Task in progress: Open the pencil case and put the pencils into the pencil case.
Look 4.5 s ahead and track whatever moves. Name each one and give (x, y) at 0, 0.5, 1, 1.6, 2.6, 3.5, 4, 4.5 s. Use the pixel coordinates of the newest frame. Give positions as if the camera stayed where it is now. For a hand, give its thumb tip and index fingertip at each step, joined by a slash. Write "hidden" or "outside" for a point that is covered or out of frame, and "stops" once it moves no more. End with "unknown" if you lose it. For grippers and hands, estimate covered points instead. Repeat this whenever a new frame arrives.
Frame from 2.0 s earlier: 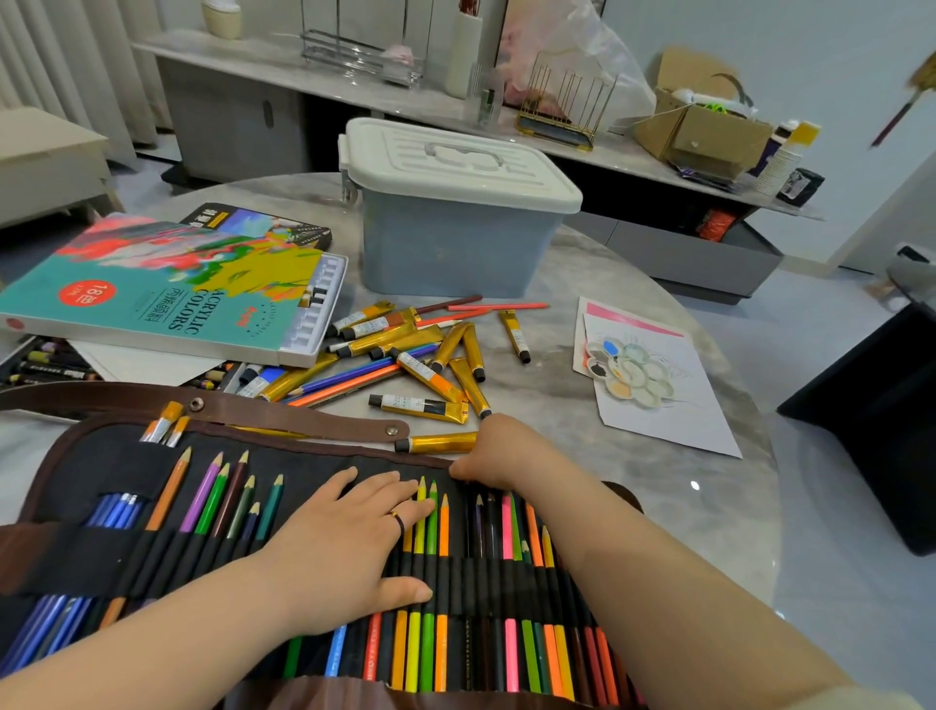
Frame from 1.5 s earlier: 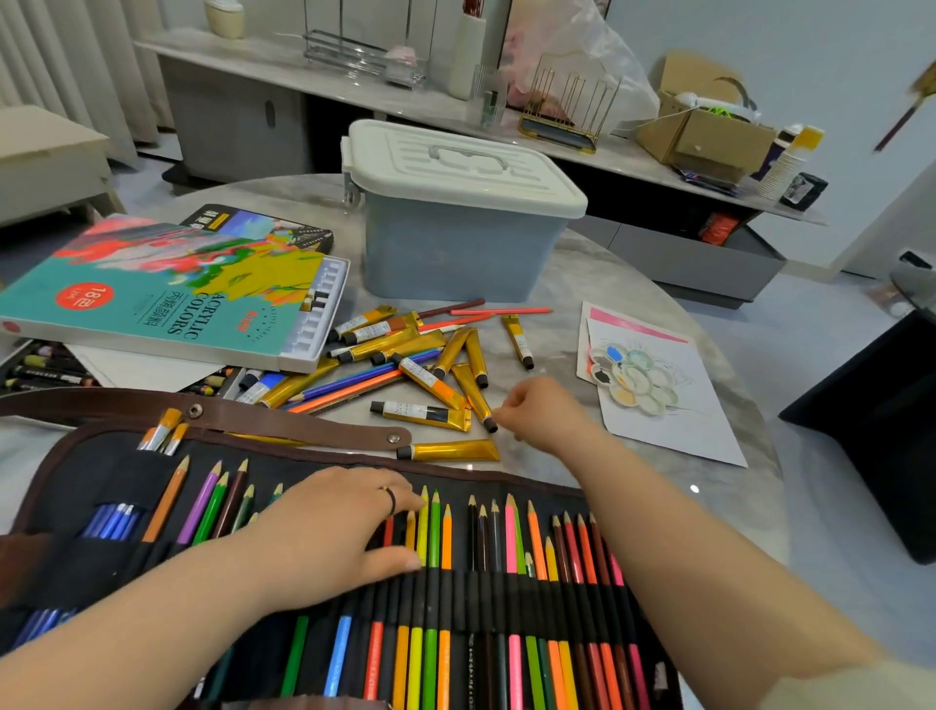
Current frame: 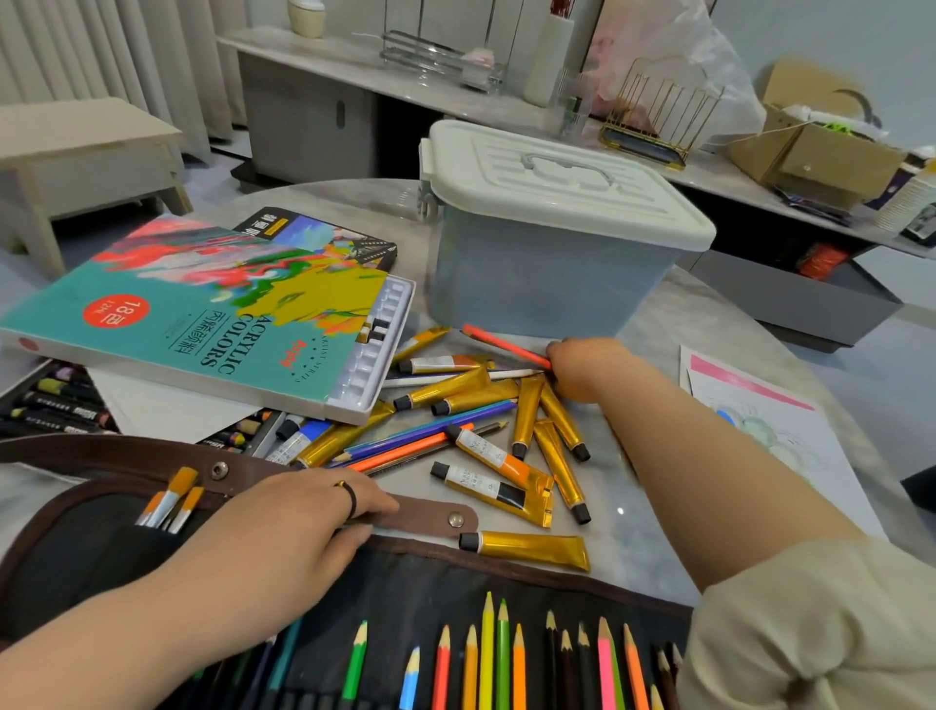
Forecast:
coral pink pencil: (526, 354) (570, 319) (141, 604) (513, 617) (612, 591) (584, 649) (559, 625) (566, 638)
reddish-brown pencil: hidden (556, 304) (148, 465) (263, 581) (385, 597) (388, 640) stops
red-orange pencil: (519, 353) (560, 315) (131, 537) (247, 620) (354, 644) (371, 677) (370, 669) (373, 665)
left hand: (397, 494)/(421, 467) (439, 486)/(454, 420) (233, 392)/(354, 474) (345, 569)/(339, 588) (406, 639)/(398, 599) (455, 684)/(411, 598) (455, 684)/(418, 570) (456, 683)/(415, 572)
right hand: (561, 368)/(554, 353) (601, 315)/(588, 308) (390, 515)/(380, 465) (580, 560)/(562, 554) (624, 529)/(640, 552) (515, 659)/outside (536, 508)/(563, 539) (551, 523)/(569, 566)

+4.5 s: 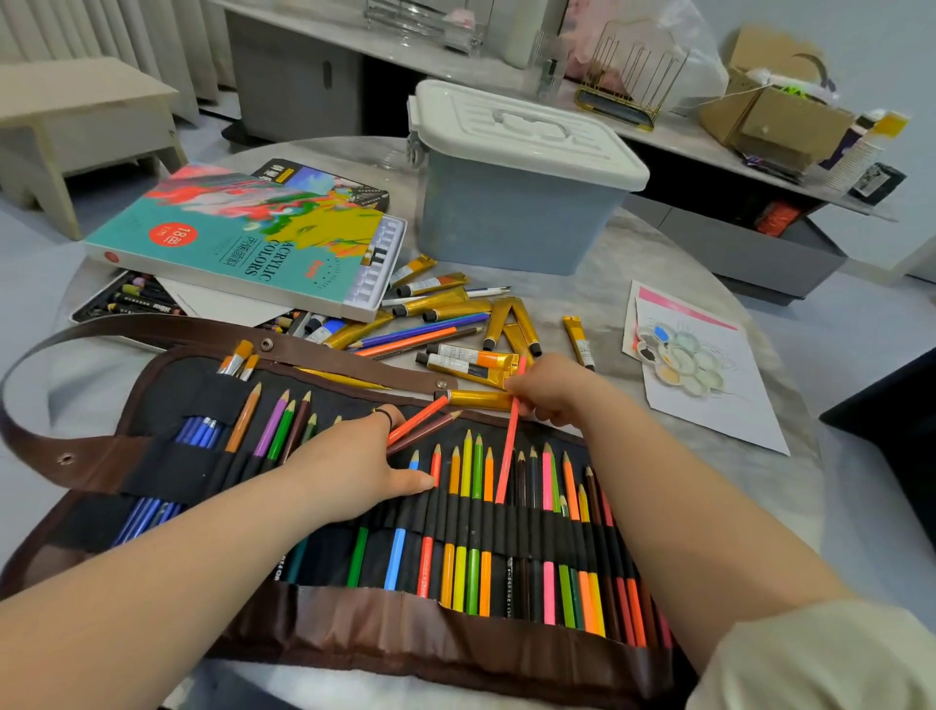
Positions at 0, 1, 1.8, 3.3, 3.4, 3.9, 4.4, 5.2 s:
coral pink pencil: (512, 430) (516, 446) (502, 514) (494, 533) stops
reddish-brown pencil: (395, 448) (355, 478) (357, 482) (468, 402) (477, 401) (461, 424) (461, 420) (459, 433)
red-orange pencil: (388, 439) (414, 466) (414, 468) (351, 479) (350, 479) (326, 480) stops
left hand: (441, 467)/(412, 415) (449, 447)/(454, 407) (445, 451)/(450, 410) (375, 481)/(403, 441) (377, 481)/(404, 441) (391, 487)/(425, 438) stops
right hand: (510, 387)/(520, 406) (497, 418)/(529, 432) (488, 435)/(513, 464) (508, 345)/(496, 359) (514, 346)/(499, 357) (484, 360)/(484, 375) (475, 362)/(485, 376) (468, 387)/(481, 400)

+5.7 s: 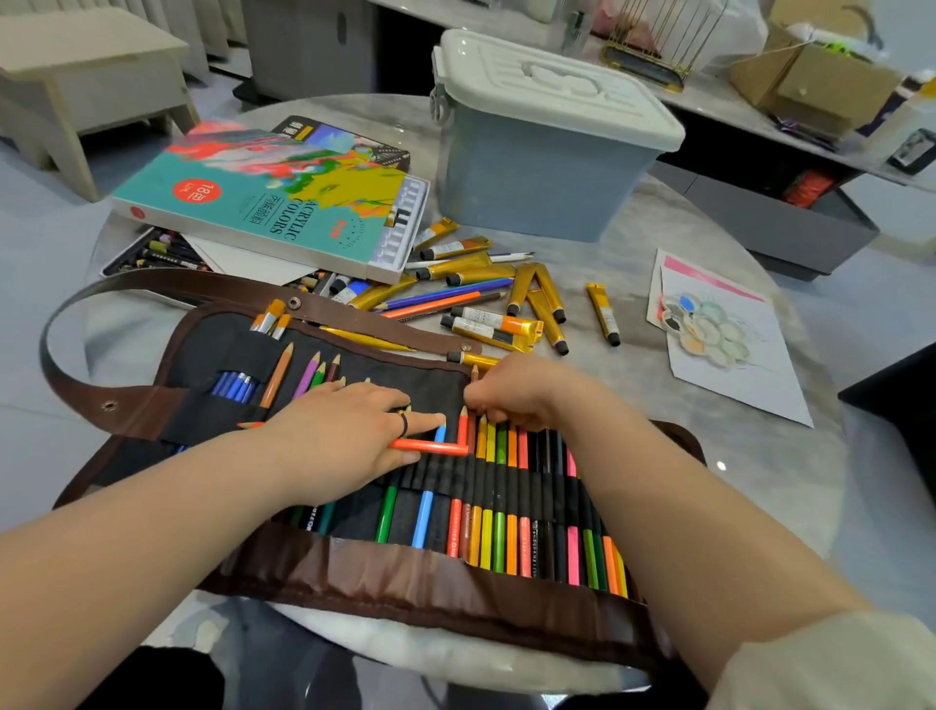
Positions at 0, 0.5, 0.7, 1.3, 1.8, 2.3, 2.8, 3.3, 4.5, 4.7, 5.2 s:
roll-up pencil case: (383, 480) (383, 480) (383, 480) (383, 480) (383, 480) (383, 480) (383, 480) (383, 480) (388, 468) (416, 475) (426, 469)
reddish-brown pencil: (472, 454) (468, 488) (467, 483) stops
red-orange pencil: (355, 439) (356, 438) (353, 439) (432, 355) (422, 407) (496, 369) (484, 366) (462, 386) (450, 468) (475, 476) (502, 475)
left hand: (425, 446)/(458, 401) (425, 447)/(457, 398) (420, 445)/(450, 399) (381, 385)/(374, 320) (431, 371)/(429, 416) (438, 504)/(448, 377) (436, 504)/(444, 389) (435, 503)/(444, 391) (437, 502)/(438, 393) (472, 506)/(455, 394) (428, 412)/(428, 347)
right hand: (473, 403)/(490, 409) (466, 398)/(483, 411) (466, 381)/(483, 405) (457, 400)/(454, 435) (441, 333)/(441, 352) (511, 294)/(506, 323) (497, 298)/(497, 325) (448, 330)/(472, 350) (428, 381)/(452, 398) (447, 385)/(469, 396) (446, 294)/(438, 283)

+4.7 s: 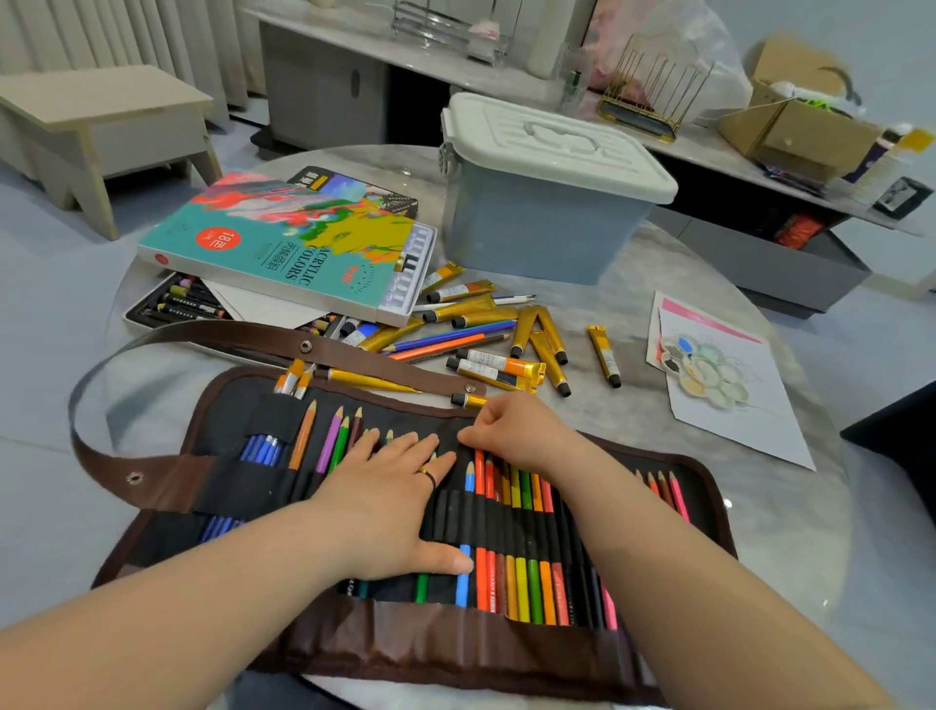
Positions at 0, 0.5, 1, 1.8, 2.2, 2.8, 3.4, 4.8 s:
red-orange pencil: (480, 520) (506, 525) stops
bright orange pencil: (439, 347) (432, 346) (420, 354) (492, 252) (475, 341) (486, 408) (482, 424) (479, 520)
dark brown pencil: (453, 350) (453, 350) (420, 351) (463, 286) (445, 345) (422, 409) (420, 415) (419, 416)
left hand: (477, 552)/(460, 436) (434, 456)/(434, 389) (404, 419)/(407, 365) (423, 383)/(419, 358) (439, 394)/(441, 441) (427, 418)/(419, 462) stops
right hand: (452, 427)/(474, 440) (452, 337)/(444, 326) (428, 348)/(414, 327) (471, 296)/(462, 304) (447, 355)/(451, 370) (462, 415)/(494, 427) (458, 437)/(483, 463) (459, 433)/(471, 440)

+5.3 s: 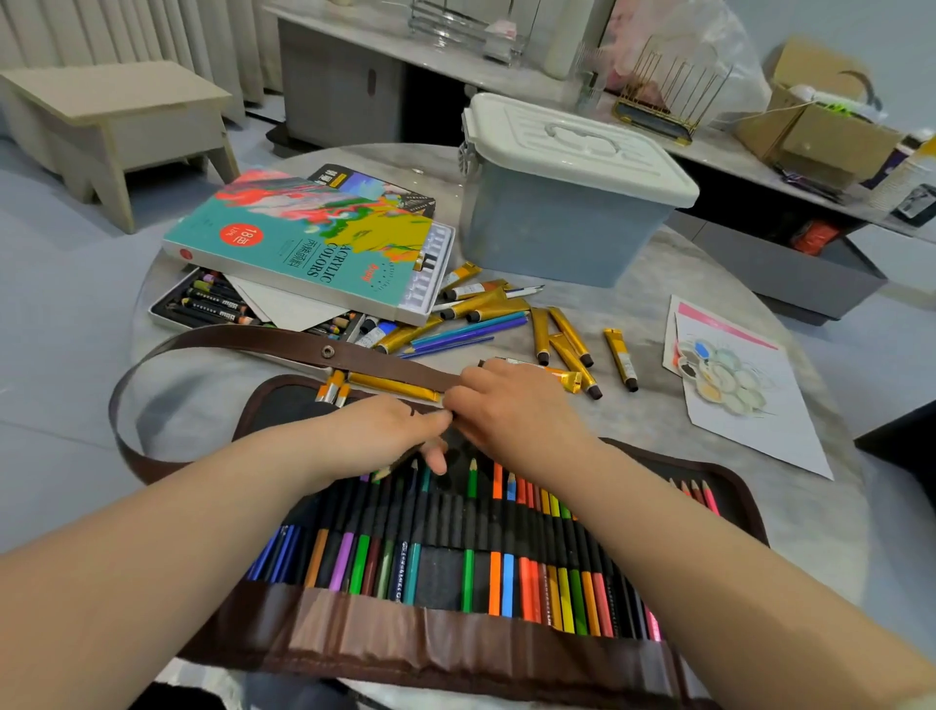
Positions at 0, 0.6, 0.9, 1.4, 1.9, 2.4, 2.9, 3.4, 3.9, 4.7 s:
dark brown pencil: (443, 420) (529, 338) (506, 399) (496, 417) (488, 415) (486, 426) (490, 430) (487, 431) (483, 518) (482, 523)
teal blue pencil: (472, 332) (472, 332) (472, 332) (472, 332) (472, 332) (472, 332) (472, 332) (472, 332) (472, 332) (437, 340)
indigo blue pencil: (464, 331) (464, 331) (464, 331) (464, 331) (464, 331) (464, 331) (464, 331) (464, 331) (464, 331) (437, 341)
left hand: (462, 411)/(451, 482) (447, 505)/(462, 432) (448, 509)/(463, 433) (450, 508)/(465, 432) (449, 509)/(464, 431) (450, 507)/(465, 432) (449, 508)/(465, 432) (450, 506)/(466, 431) (451, 508)/(465, 430) (416, 473)/(430, 406)
right hand: (461, 445)/(458, 422) (508, 338)/(511, 350) (492, 401)/(507, 416) (476, 420)/(506, 429) (472, 440)/(498, 451) (466, 383)/(494, 396) (483, 399)/(512, 407) (475, 383)/(497, 395) (464, 427)/(483, 433) (463, 328)/(449, 320)

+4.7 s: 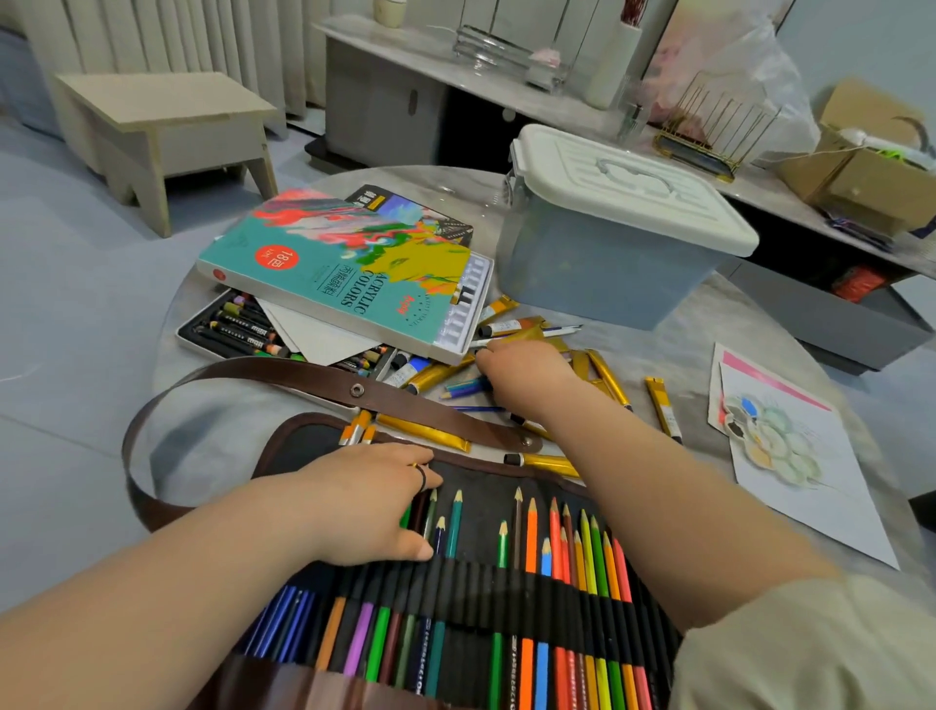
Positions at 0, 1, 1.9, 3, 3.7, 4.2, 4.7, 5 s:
teal blue pencil: (475, 388) (530, 400) (519, 527) (525, 473) (502, 496) (495, 504) (489, 575) (486, 612)
indigo blue pencil: (471, 384) (500, 439) (489, 411) (444, 477) (442, 469) (446, 477) stops
left hand: (445, 538)/(462, 456) (524, 471)/(498, 452) (504, 447)/(517, 446) (462, 439)/(455, 502) (459, 439)/(455, 500) (464, 447)/(453, 511) stops
right hand: (499, 369)/(483, 359) (481, 381)/(471, 406) (498, 463)/(502, 472) (513, 453)/(527, 475) (484, 493)/(518, 503) (487, 463)/(508, 472) (485, 469)/(510, 482) (473, 517)/(505, 529)

